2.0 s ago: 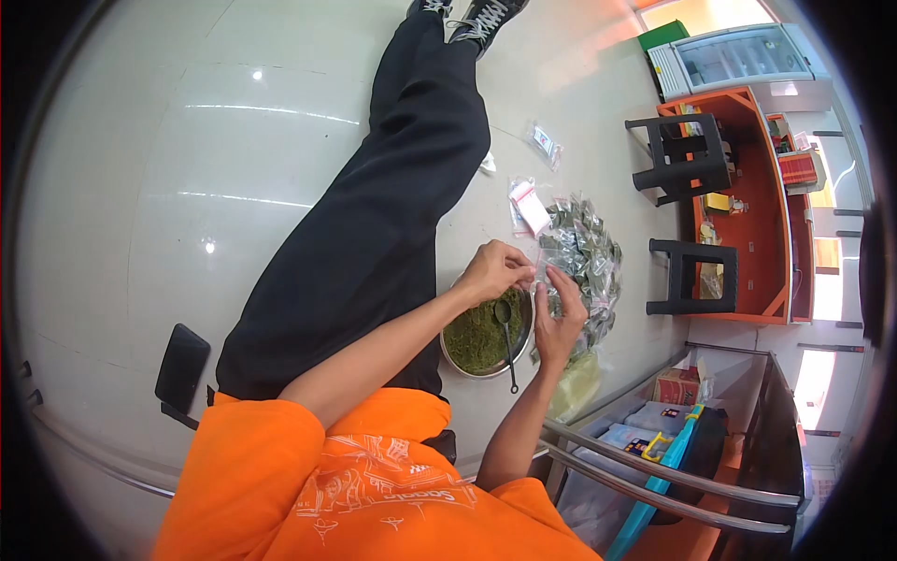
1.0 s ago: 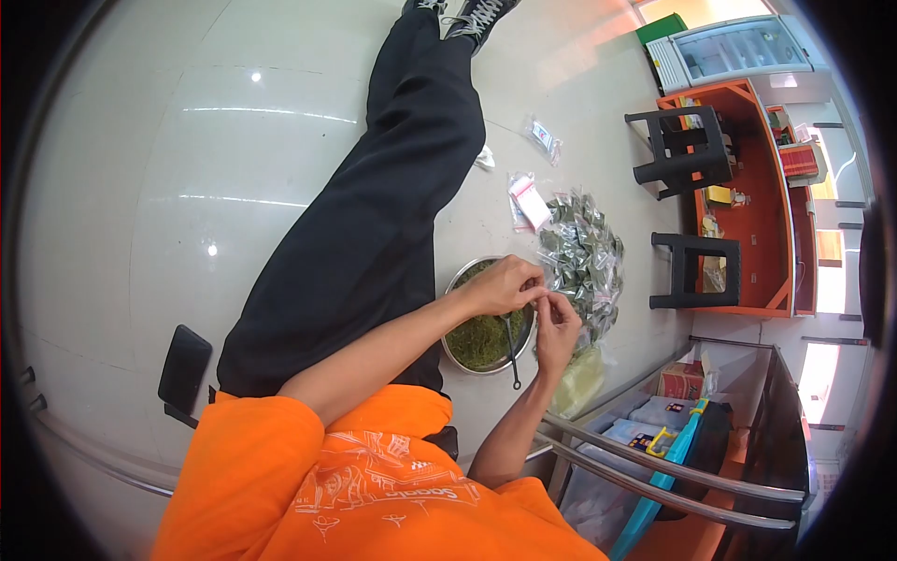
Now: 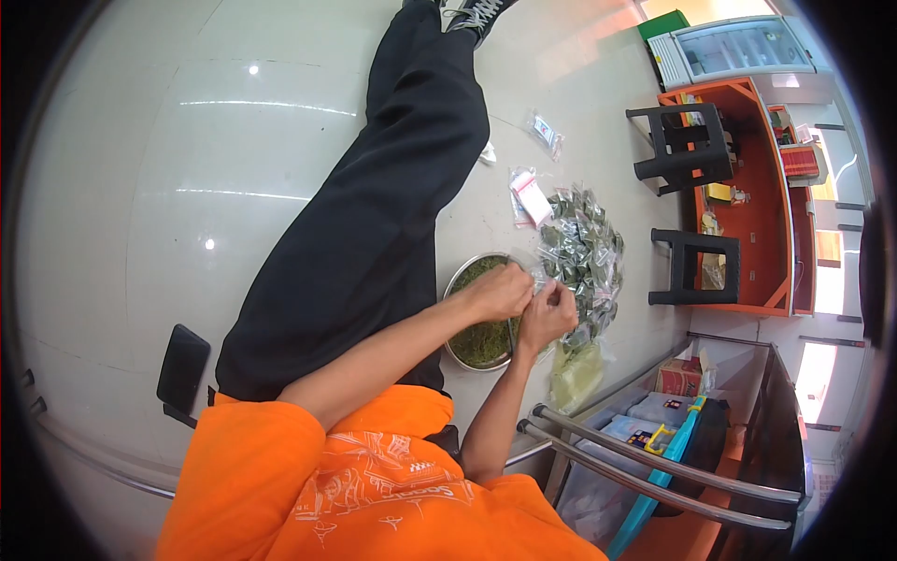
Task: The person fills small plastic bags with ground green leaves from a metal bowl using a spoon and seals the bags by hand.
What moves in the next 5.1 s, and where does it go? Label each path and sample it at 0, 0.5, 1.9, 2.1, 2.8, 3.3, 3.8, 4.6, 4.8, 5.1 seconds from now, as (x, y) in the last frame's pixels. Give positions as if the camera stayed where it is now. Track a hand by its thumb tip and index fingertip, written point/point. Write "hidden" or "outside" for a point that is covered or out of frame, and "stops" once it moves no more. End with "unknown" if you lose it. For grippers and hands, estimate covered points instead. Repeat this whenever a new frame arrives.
black long-handled spoon: (510, 337) (510, 337) (510, 337) (510, 337) (510, 324) (523, 300) (535, 310) (524, 335) (523, 339) (517, 338)
small clear zip bag: (537, 279) (539, 268) (554, 278) (552, 281) (481, 278) stops
left hand: (534, 288)/(521, 289) (533, 280)/(522, 282) (541, 301)/(550, 294) (539, 303)/(545, 297) (505, 268)/(483, 256) (510, 263)/(486, 252) stops
right hand: (551, 282)/(551, 282) (542, 284)/(542, 271) (527, 303)/(534, 288) (524, 308)/(529, 293) (514, 349)/(523, 343) (538, 322)/(535, 311) (544, 329)/(542, 320) (527, 346)/(525, 341) (525, 352)/(528, 352) (521, 356)/(530, 361)

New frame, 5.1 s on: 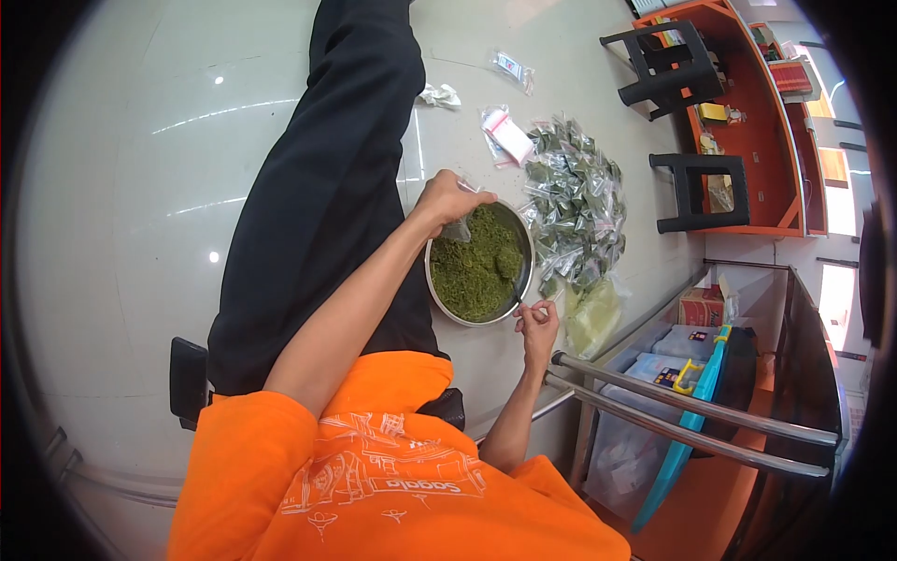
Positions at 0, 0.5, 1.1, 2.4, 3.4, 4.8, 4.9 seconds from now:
black long-handled spoon: (514, 285) (516, 285) (541, 282) (531, 281) (535, 270) (515, 295) (515, 295)
small clear zip bag: (458, 226) (457, 226) (508, 241) (520, 275) (515, 253) stops
left hand: (493, 201)/(469, 198) (493, 203)/(468, 199) (502, 256)/(509, 228) (513, 289)/(517, 262) (516, 278)/(512, 238) (528, 252)/(529, 246) (528, 252)/(528, 244)
right hand: (524, 303)/(534, 307) (524, 305)/(534, 309) (553, 305)/(571, 303) (540, 293)/(538, 282) (557, 297)/(558, 285) (539, 257)/(540, 252) (539, 256)/(540, 252)

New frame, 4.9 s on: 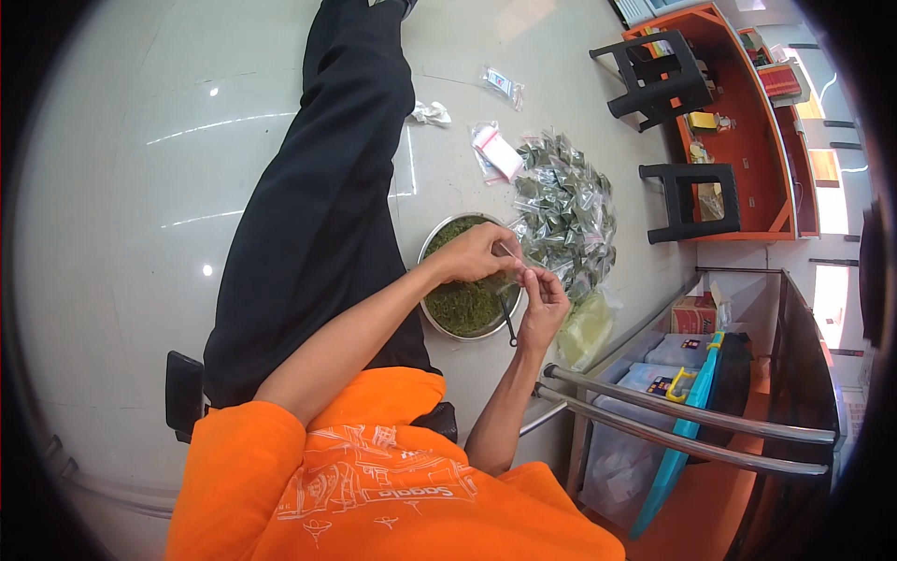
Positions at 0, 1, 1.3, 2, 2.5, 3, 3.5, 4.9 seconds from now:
left hand: (517, 268)/(517, 261) (517, 264)/(512, 263) (519, 261)/(515, 260) (518, 253)/(515, 250) (521, 260)/(520, 258) (524, 270)/(521, 265) (524, 269)/(522, 262) (502, 193)/(496, 196)
right hand: (528, 272)/(529, 267) (524, 273)/(527, 268) (528, 273)/(531, 268) (529, 274)/(530, 269) (527, 274)/(529, 269) (528, 280)/(534, 280) (525, 277)/(527, 271) (488, 155)/(491, 160)

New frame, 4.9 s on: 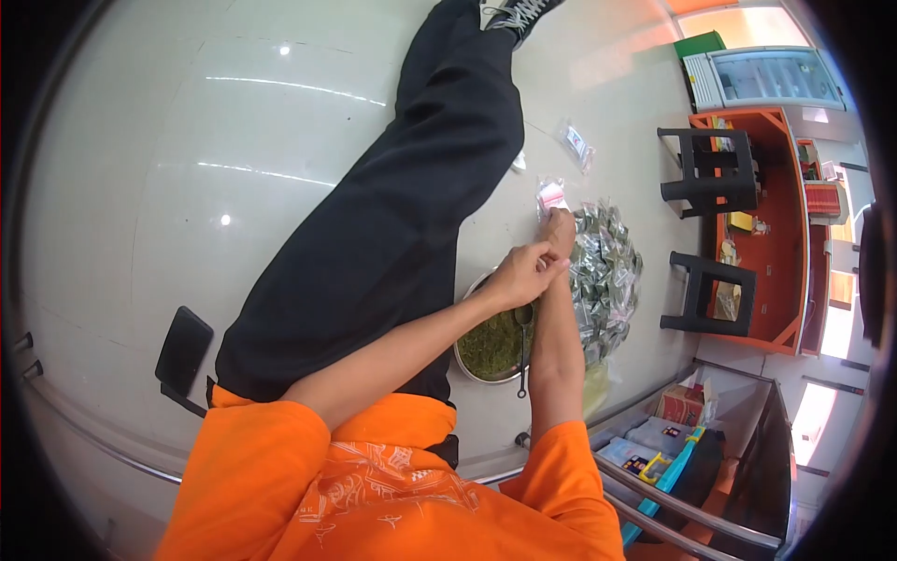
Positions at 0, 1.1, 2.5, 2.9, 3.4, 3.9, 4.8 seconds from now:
small clear zip bag: (554, 205) (557, 272) (563, 270) (566, 270) (570, 292) (580, 310) (514, 272)
left hand: (565, 262)/(556, 261) (555, 274)/(555, 272) (552, 275)/(543, 280) (554, 278)/(537, 277) (553, 308)/(556, 301) (555, 317)/(566, 308) (521, 280)/(504, 263)
right hand: (550, 212)/(551, 217) (561, 286)/(567, 267) (560, 278)/(563, 277) (580, 281)/(587, 276) (564, 290)/(577, 269) (546, 315)/(556, 299) (528, 363)/(537, 354)

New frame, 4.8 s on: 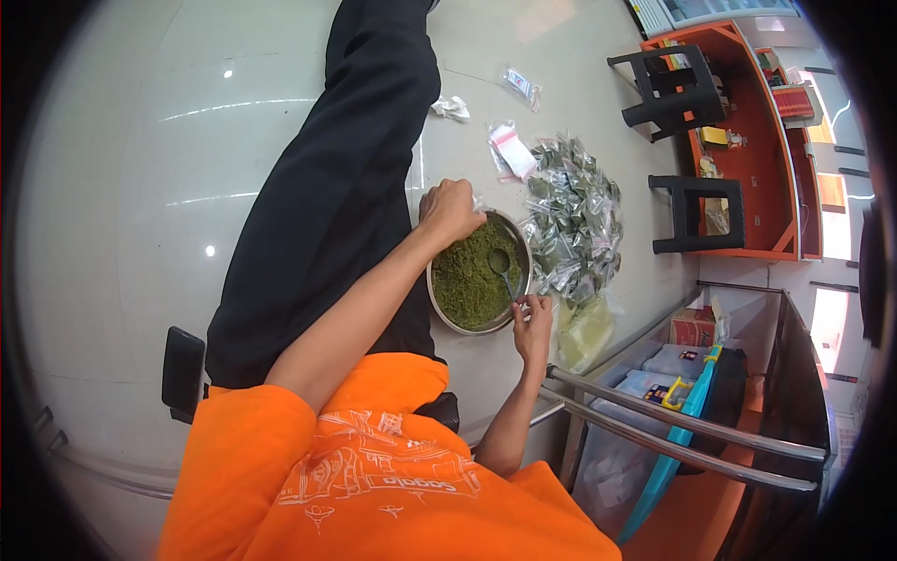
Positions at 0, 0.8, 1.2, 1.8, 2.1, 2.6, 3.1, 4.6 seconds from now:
black long-handled spoon: (507, 282) (517, 282) (505, 295) (518, 298) (513, 305) (513, 304) (513, 301) (533, 286)
small clear zip bag: (474, 215) (457, 242) (456, 242) (456, 243) (456, 244) (457, 244) (487, 224) (519, 272)
left hand: (483, 220)/(463, 207) (489, 230)/(464, 215) (493, 228)/(464, 214) (492, 230)/(465, 213) (492, 230)/(465, 213) (493, 234)/(465, 214) (484, 238)/(481, 215) (506, 283)/(511, 264)
right hand: (516, 306)/(522, 295) (537, 302)/(532, 292) (517, 310)/(514, 302) (524, 317)/(525, 316) (519, 318)/(534, 319) (519, 317)/(536, 321) (520, 317)/(536, 322) (539, 298)/(539, 290)

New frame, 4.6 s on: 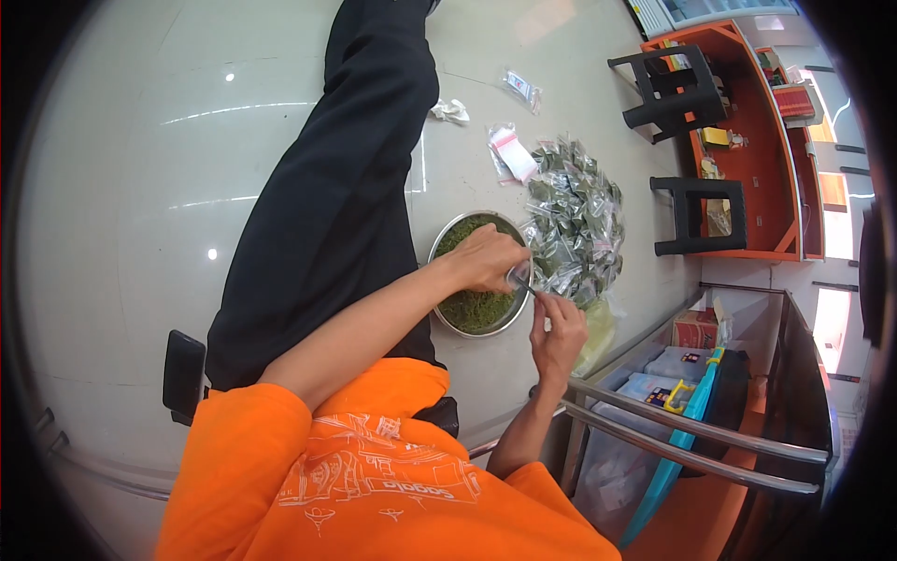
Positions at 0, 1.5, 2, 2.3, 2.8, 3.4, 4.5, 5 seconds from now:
black long-handled spoon: (533, 290) (502, 310) stops
left hand: (506, 287)/(510, 268) (526, 263)/(524, 258) (525, 263)/(523, 256) (523, 263)/(522, 257) (527, 264)/(523, 260) (528, 264)/(525, 257) (529, 262)/(528, 243) (530, 268)/(533, 246)
right hand: (539, 302)/(539, 294) (535, 265)/(535, 263) (531, 269)/(533, 263) (528, 269)/(531, 265) (530, 270)/(533, 266) (531, 275)/(535, 270) stops

